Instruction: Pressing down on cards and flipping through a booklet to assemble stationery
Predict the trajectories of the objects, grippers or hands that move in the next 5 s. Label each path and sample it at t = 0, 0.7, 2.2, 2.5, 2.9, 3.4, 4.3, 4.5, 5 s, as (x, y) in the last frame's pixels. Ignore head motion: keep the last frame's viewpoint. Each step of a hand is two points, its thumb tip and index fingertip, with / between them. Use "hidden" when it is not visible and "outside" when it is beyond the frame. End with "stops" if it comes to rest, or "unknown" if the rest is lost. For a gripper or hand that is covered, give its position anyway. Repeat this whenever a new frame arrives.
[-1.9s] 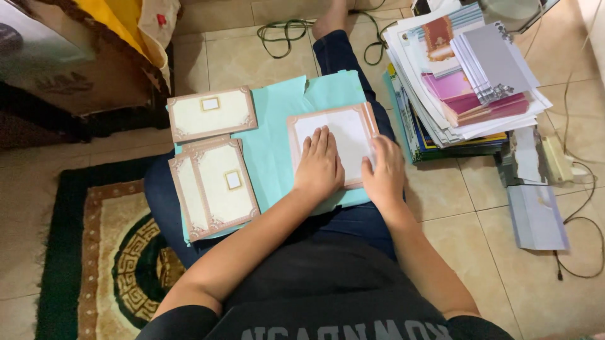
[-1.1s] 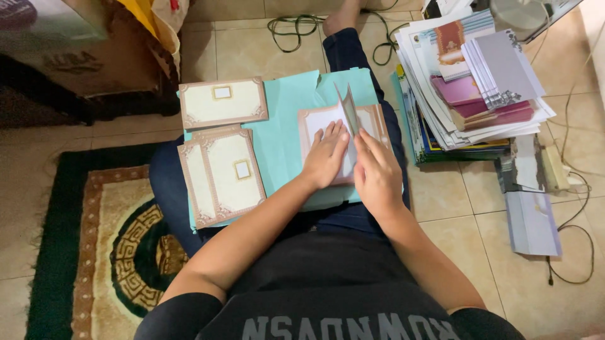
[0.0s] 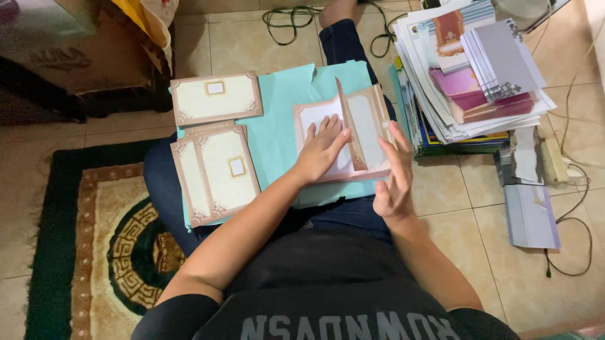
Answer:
cream card with ornate brown border: (342, 134) (317, 137) (320, 143) (316, 143) (320, 143) (318, 145) (314, 142) stops
left hand: (349, 129)/(341, 123) (315, 121)/(283, 90) (328, 123)/(323, 101) (330, 130)/(325, 106) (328, 119)/(322, 96) (330, 120)/(329, 99) (331, 133)/(327, 111) (328, 126)/(324, 104) (332, 139)/(327, 114)
right hand: (378, 183)/(380, 138) (342, 158)/(337, 132) (346, 161)/(334, 136) (341, 137)/(331, 111) (347, 167)/(337, 140) (344, 156)/(338, 129) (342, 146)/(334, 119) (340, 139)/(333, 114) (340, 136)/(334, 111)

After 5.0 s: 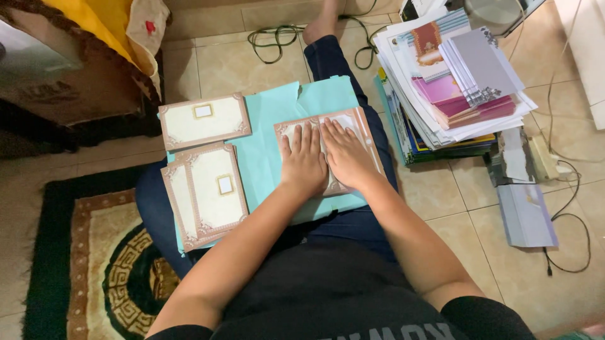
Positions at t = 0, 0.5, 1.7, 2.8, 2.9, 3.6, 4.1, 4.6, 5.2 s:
cream card with ornate brown border: (303, 159) (303, 158) (302, 165) (232, 180) (230, 180) (225, 183) stops
cream card with ornate brown border: (342, 147) (342, 147) (342, 147) (342, 147) (342, 147) (342, 147) (342, 147) (342, 147) (327, 153)
left hand: (320, 155)/(315, 131) (320, 156)/(313, 132) (337, 216)/(328, 164) (245, 216)/(264, 191) (244, 216)/(262, 192) (244, 216)/(259, 193) (298, 244)/(300, 215) (354, 180)/(352, 160) (342, 162)/(331, 139)
right hand: (329, 152)/(321, 128) (331, 155)/(320, 130) (343, 156)/(330, 139) (361, 216)/(361, 211) (337, 207)/(343, 202) (330, 201)/(341, 210) (392, 208)/(400, 226) (357, 157)/(378, 140) (368, 153)/(365, 135)

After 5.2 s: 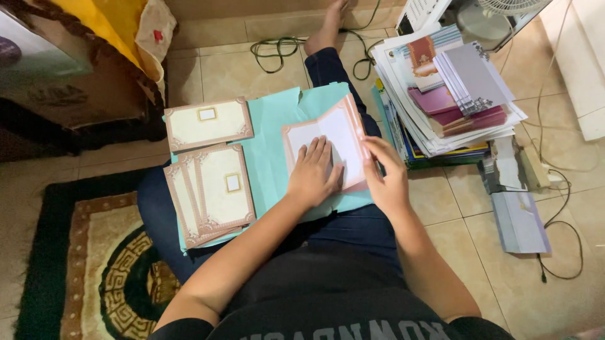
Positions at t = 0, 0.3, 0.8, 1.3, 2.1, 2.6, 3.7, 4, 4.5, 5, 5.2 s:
cream card with ornate brown border: (326, 149) (323, 148) (321, 149) (329, 149) (321, 152) (309, 158) (305, 159) stops
left hand: (340, 165)/(329, 143) (324, 152)/(326, 140) (325, 147)/(326, 138) (332, 151)/(325, 137) (309, 142)/(319, 130) (312, 143)/(308, 111) (315, 146)/(308, 124) (317, 145)/(308, 123) (319, 143)/(315, 121) (322, 157)/(312, 133) (319, 157)/(312, 132)
right hand: (365, 156)/(362, 138) (338, 183)/(353, 142) (338, 181)/(338, 154) (355, 180)/(357, 161) (330, 169)/(328, 148) (335, 174)/(324, 151) (330, 153)/(315, 128) (335, 171)/(322, 148) (329, 154)/(321, 131) stops

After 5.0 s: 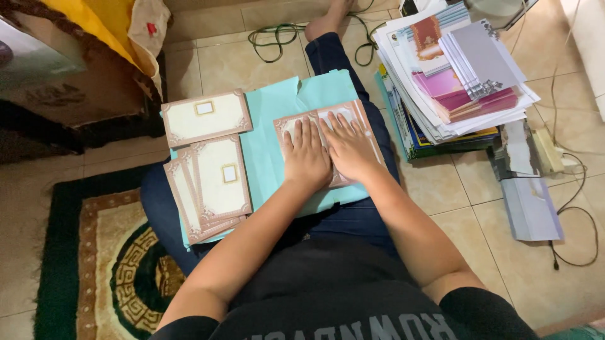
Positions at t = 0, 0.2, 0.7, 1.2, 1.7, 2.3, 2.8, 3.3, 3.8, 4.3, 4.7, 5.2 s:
left hand: (323, 149)/(312, 125) (320, 150)/(312, 124) (321, 151)/(312, 125) (322, 137)/(313, 115) (321, 141)/(313, 118) (325, 138)/(319, 116) (323, 136)/(316, 114) (325, 156)/(317, 130) (324, 155)/(314, 130) (324, 146)/(311, 123) (321, 154)/(309, 128) (322, 156)/(311, 130)
right hand: (332, 147)/(320, 121) (331, 146)/(319, 121) (333, 143)/(314, 120) (339, 174)/(331, 150) (332, 151)/(322, 128) (338, 165)/(327, 140) (337, 166)/(328, 142) (330, 141)/(315, 119) (334, 150)/(320, 129) (339, 159)/(324, 135) (330, 147)/(318, 122) (325, 134)/(312, 113)

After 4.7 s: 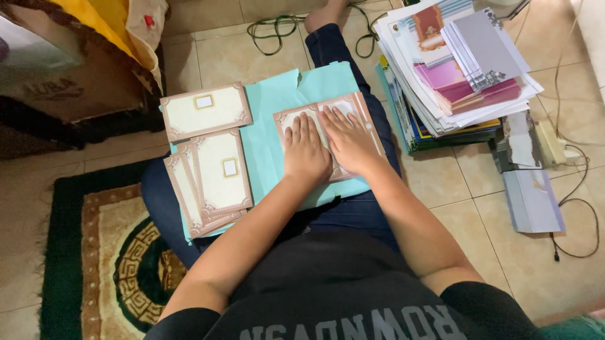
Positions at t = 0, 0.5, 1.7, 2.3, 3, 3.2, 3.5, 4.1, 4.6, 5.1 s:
cream card with ornate brown border: (303, 146) (303, 146) (219, 176) (221, 171) stops
cream card with ornate brown border: (343, 119) (343, 119) (343, 119) (343, 119) (329, 131) (327, 132) (328, 131) (315, 134) (305, 145) (305, 146)
left hand: (322, 147)/(309, 121) (322, 149)/(311, 123) (270, 206)/(264, 186) (341, 152)/(337, 129) (328, 128)/(330, 119) (336, 129)/(331, 118) (340, 133)/(332, 119) (310, 140)/(308, 114) (319, 139)/(316, 117) (317, 129)/(315, 103)
right hand: (331, 140)/(319, 115) (325, 127)/(312, 106) (343, 158)/(358, 127) (349, 161)/(377, 137) (343, 162)/(340, 135) (337, 165)/(335, 139) (354, 155)/(358, 125) (331, 151)/(329, 127) (337, 156)/(324, 133) (337, 155)/(323, 133)

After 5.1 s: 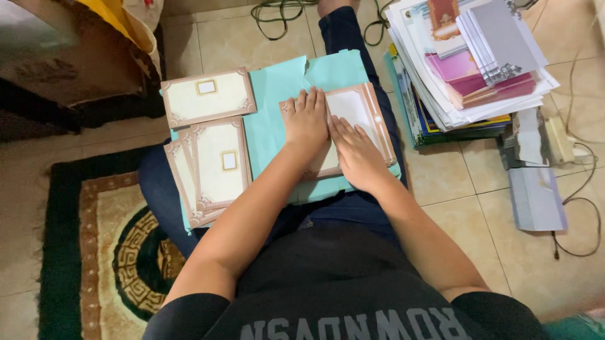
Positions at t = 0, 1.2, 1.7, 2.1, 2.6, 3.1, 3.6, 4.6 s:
left hand: (321, 120)/(319, 92) (323, 128)/(316, 103) (329, 138)/(322, 111) (327, 122)/(319, 97) (325, 126)/(320, 100) (328, 123)/(322, 98) (325, 131)/(317, 105) (329, 126)/(324, 103)
right hand: (341, 148)/(328, 124) (333, 131)/(323, 105) (337, 135)/(327, 108) (341, 147)/(332, 121) (341, 149)/(332, 123) (342, 150)/(333, 125) (338, 134)/(324, 110) (341, 145)/(330, 119)

